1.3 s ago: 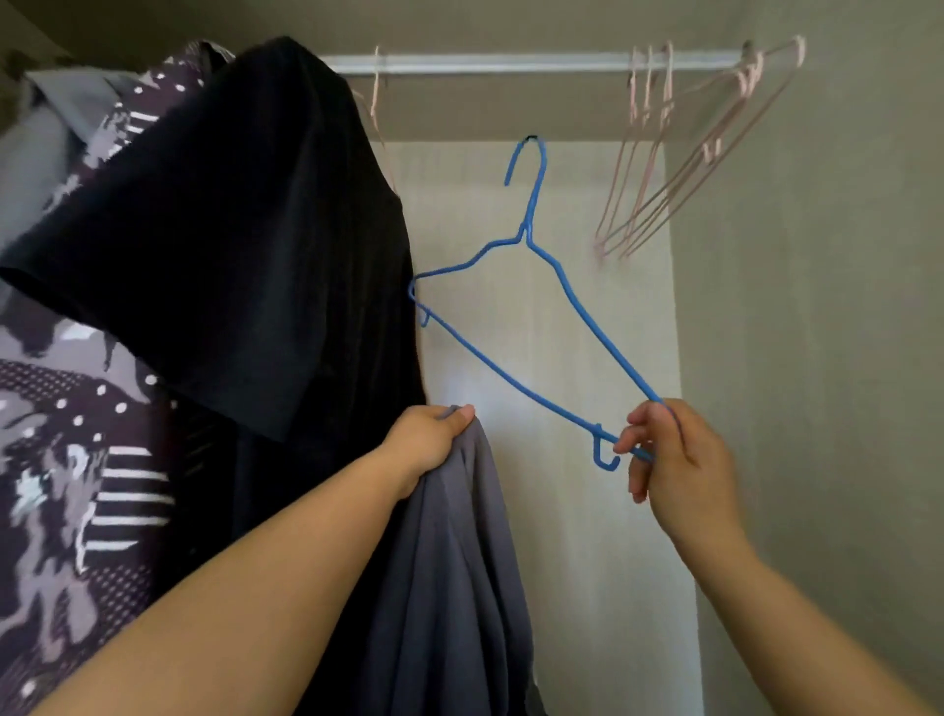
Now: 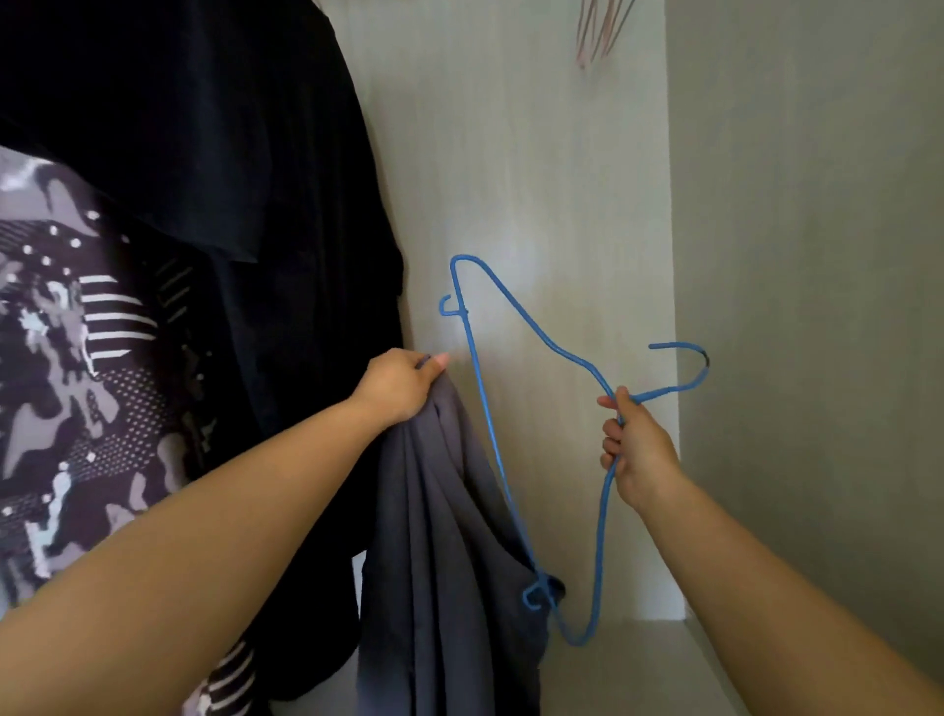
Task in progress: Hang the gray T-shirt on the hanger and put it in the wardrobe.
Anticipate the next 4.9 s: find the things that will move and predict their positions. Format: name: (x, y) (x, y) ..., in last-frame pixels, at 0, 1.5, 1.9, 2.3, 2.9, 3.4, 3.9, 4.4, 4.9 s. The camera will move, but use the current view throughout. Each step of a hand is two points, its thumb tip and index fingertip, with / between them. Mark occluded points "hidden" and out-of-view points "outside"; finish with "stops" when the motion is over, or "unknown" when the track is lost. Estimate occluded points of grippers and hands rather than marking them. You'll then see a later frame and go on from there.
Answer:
blue wire hanger: (553, 428) (536, 468) (536, 475) (569, 473) (572, 469) (583, 455) (541, 445) (505, 424) (455, 382)
gray T-shirt: (450, 561) (393, 581) (419, 603) (408, 571) (426, 538) (431, 533) (429, 565) (420, 582) (408, 587)
left hand: (443, 353)/(426, 390) (389, 338)/(403, 361) (481, 380)/(453, 412) (449, 383)/(430, 415) (435, 321)/(412, 342) (415, 345)/(408, 360) (480, 395)/(442, 411) (462, 375)/(435, 407) (402, 352)/(388, 380)
right hand: (617, 387)/(593, 403) (538, 393)/(534, 422) (528, 383)/(529, 420) (582, 393)/(570, 421) (592, 386)/(582, 414) (614, 374)/(600, 401) (544, 349)/(537, 381) (520, 375)/(534, 325) (461, 540)/(462, 523)

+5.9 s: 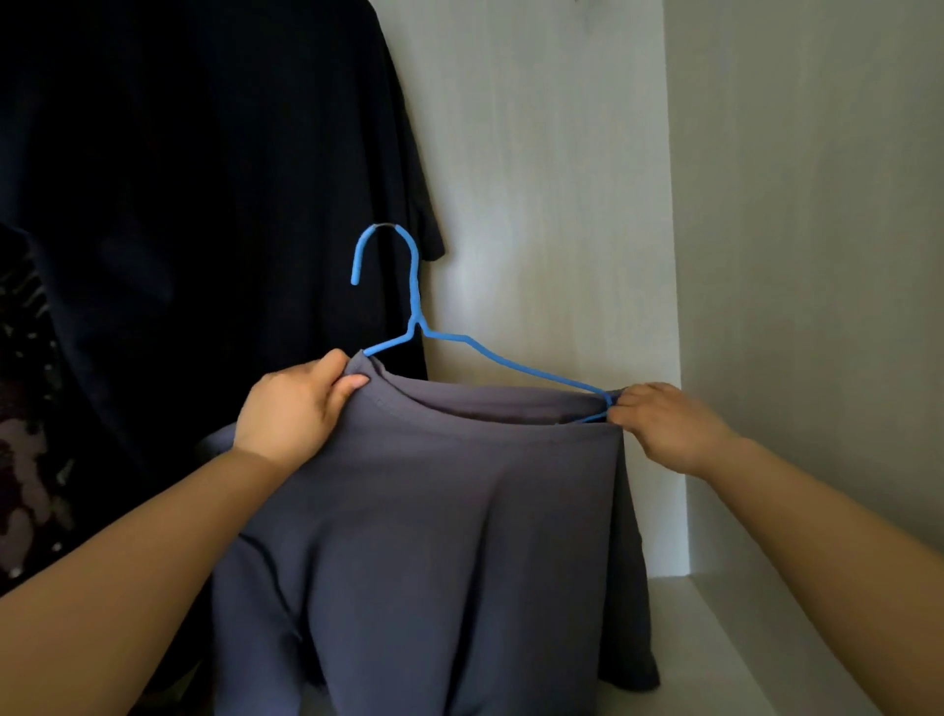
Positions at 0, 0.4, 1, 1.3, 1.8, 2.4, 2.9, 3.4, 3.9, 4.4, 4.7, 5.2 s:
blue wire hanger: (422, 399) (471, 414) (508, 402) (480, 385) (481, 388) (501, 382) (527, 326) (497, 290) (487, 259) (497, 157) (469, 73) outside
gray T-shirt: (435, 561) (469, 566) (519, 559) (516, 556) (512, 559) (526, 569) (548, 537) (547, 514) (537, 444) (560, 360) (534, 316) (486, 226)
left hand: (361, 370)/(328, 389) (415, 372)/(390, 397) (444, 355)/(457, 379) (415, 339)/(430, 352) (415, 340)/(422, 344) (427, 343)/(443, 361) (327, 311)/(338, 318) (355, 294)/(360, 309) (342, 248)/(351, 256) (411, 242)/(382, 201) (498, 177)/(474, 164) (531, 55)/(480, 35)
right hand: (632, 417)/(597, 411) (594, 371)/(560, 379) (533, 347)/(544, 363) (580, 347)/(570, 343) (595, 346)/(610, 356) (547, 327)/(545, 339) (583, 276)/(583, 276) (603, 254)/(611, 267) (638, 257)/(648, 286) (633, 136)/(641, 159) (559, 52)/(572, 70) outside

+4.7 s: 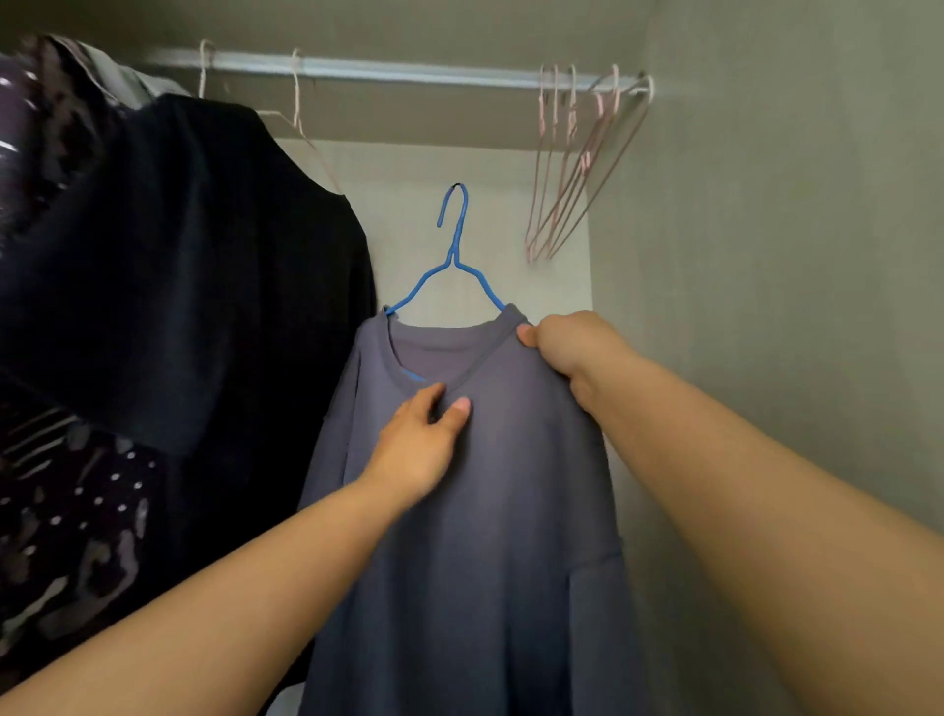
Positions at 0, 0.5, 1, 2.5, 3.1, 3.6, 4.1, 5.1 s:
blue wire hanger: (450, 325) (452, 209) (438, 149) (401, 106) (373, 95) (314, 99) (272, 77) hidden
gray T-shirt: (479, 531) (449, 437) (440, 385) (346, 342) (331, 344) (278, 324) (219, 343) (270, 492)
left hand: (462, 401)/(442, 380) (500, 338)/(463, 304) (402, 308)/(386, 316) (313, 212)/(307, 216) (329, 197)/(305, 96) (259, 168)/(278, 88) (230, 224)/(216, 142) outside
right hand: (519, 327)/(528, 338) (497, 235)/(503, 246) (466, 161)/(463, 185) (408, 122)/(407, 130) (325, 90)/(339, 105) (240, 77)/(246, 84) (159, 61)/(177, 97) outside/(110, 648)

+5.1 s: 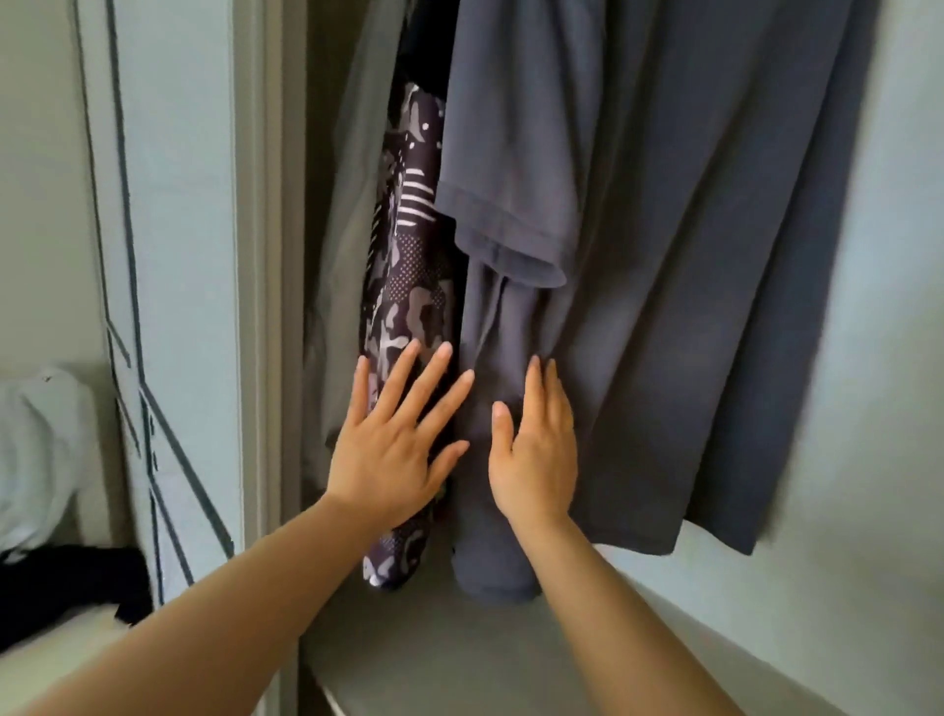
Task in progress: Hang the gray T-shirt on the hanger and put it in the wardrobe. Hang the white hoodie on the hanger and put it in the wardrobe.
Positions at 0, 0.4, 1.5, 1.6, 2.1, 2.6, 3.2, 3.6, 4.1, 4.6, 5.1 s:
left hand: (466, 438)/(464, 370) (290, 639)/(291, 560) outside outside outside outside outside outside outside outside outside
right hand: (497, 400)/(533, 354) (323, 615)/(355, 544) outside outside outside outside outside outside outside outside outside

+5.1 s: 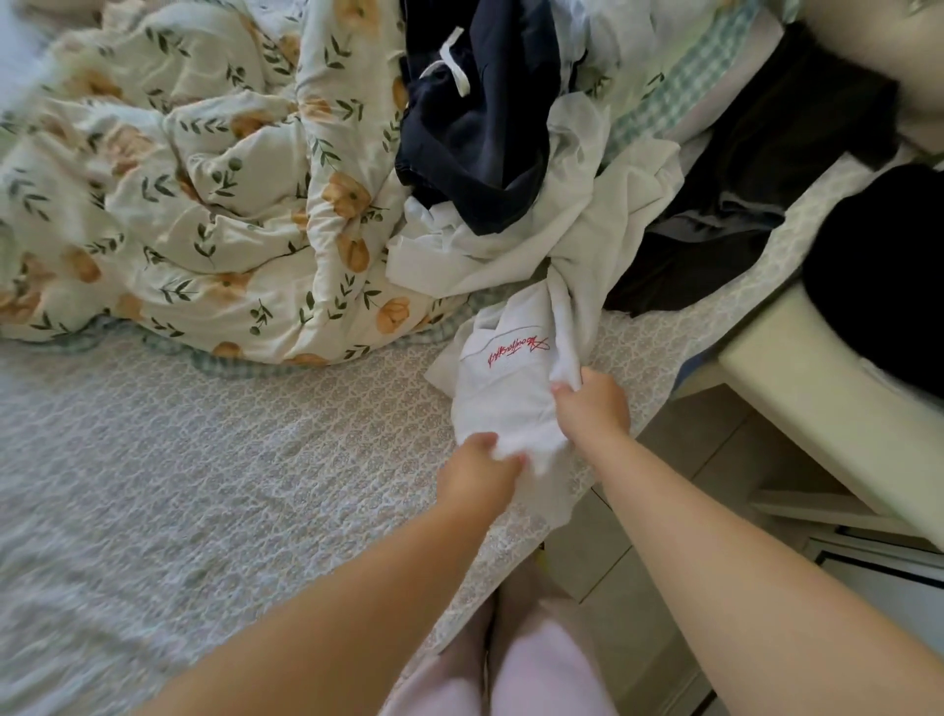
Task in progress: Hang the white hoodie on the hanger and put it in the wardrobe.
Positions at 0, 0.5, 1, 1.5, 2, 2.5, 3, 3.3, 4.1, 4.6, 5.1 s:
white top with red lettering: (531, 347) (566, 372) (571, 410) (565, 364) (563, 346) (526, 335) (464, 358) (498, 397) (506, 365) (467, 341) (500, 357)
left hand: (519, 449)/(493, 433) (545, 412)/(535, 417) (569, 455)/(568, 466) (498, 374)/(542, 424) (526, 351)/(528, 332) (500, 330)/(520, 299) (403, 346)/(300, 359) (482, 317)/(471, 372) (452, 280)/(469, 264) (368, 231)/(377, 213) (404, 284)/(424, 252)
right hand: (557, 380)/(558, 383) (516, 452)/(522, 450) (578, 397)/(590, 383) (579, 356)/(571, 337) (584, 402)/(603, 409) (538, 351)/(509, 323) (545, 313)/(542, 315) (528, 366)/(526, 376) (541, 308)/(521, 266) (560, 264)/(569, 280) (537, 392)/(534, 418)

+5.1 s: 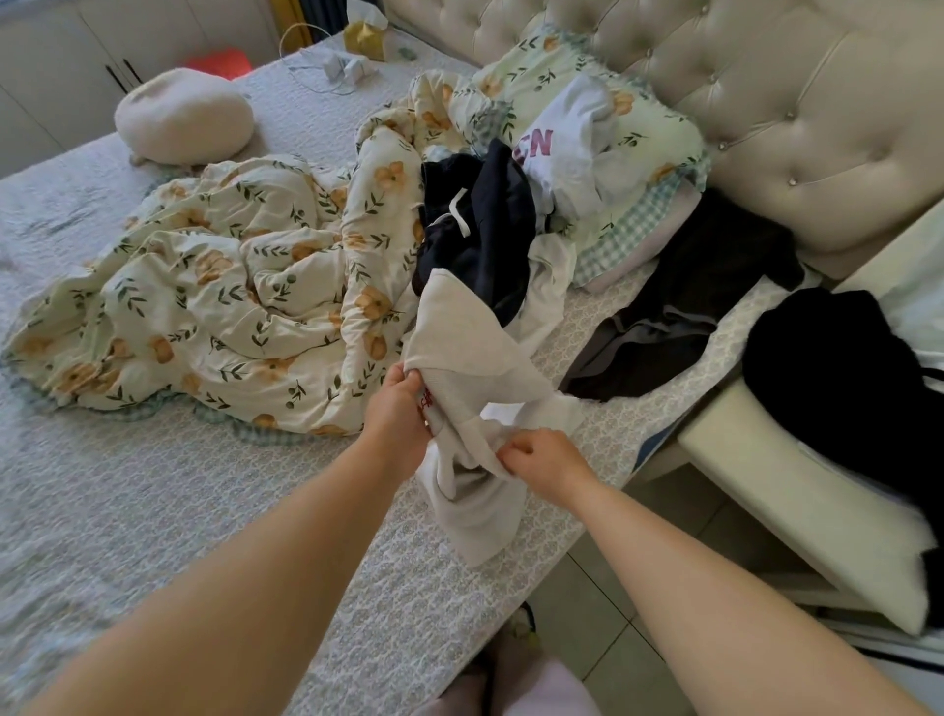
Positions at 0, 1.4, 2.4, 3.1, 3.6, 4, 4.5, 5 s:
white top with red lettering: (475, 421) (474, 452) (463, 439) (478, 440) (524, 441) (632, 554) outside hidden
left hand: (417, 374)/(431, 354) (487, 331)/(483, 287) (428, 320)/(421, 340) (428, 285)/(417, 311) (520, 169)/(526, 213) unknown
right hand: (507, 452)/(504, 470) (483, 367)/(486, 360) (561, 377)/(561, 407) (601, 274)/(609, 294) (836, 326)/(842, 353) outside unknown

